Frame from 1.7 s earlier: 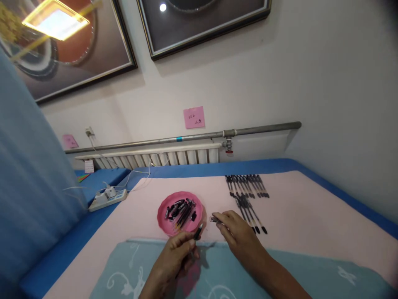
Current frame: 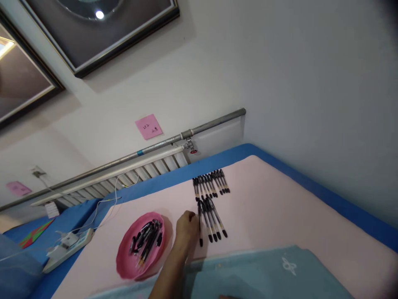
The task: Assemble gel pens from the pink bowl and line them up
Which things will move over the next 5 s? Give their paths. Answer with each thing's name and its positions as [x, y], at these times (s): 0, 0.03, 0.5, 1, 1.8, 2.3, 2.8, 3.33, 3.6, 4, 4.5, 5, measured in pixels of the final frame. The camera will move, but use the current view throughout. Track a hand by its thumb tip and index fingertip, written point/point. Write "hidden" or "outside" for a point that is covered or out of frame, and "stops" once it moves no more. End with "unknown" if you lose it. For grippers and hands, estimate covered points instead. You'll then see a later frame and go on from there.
pink bowl of pen parts: [142, 245] [142, 245] [142, 245] [146, 242] [138, 252] [126, 249] stops
thin black ink refill: hidden hidden hidden hidden hidden [130, 229] [120, 225] [119, 223] [120, 222] [120, 223] [123, 220] [134, 223]
clear pen barrel: hidden hidden hidden hidden hidden hidden [139, 231] [134, 237] [133, 237] [133, 237] [136, 230] [136, 236]
left hand: [194, 217]/[196, 215] [194, 218]/[196, 216] [192, 225]/[195, 221] [126, 228]/[132, 223] [147, 235]/[148, 235] [130, 230]/[131, 235] [120, 222]/[121, 218] [119, 220]/[119, 218] [120, 220]/[121, 218] [120, 220]/[122, 218] [126, 222]/[129, 223] [133, 225]/[141, 221]

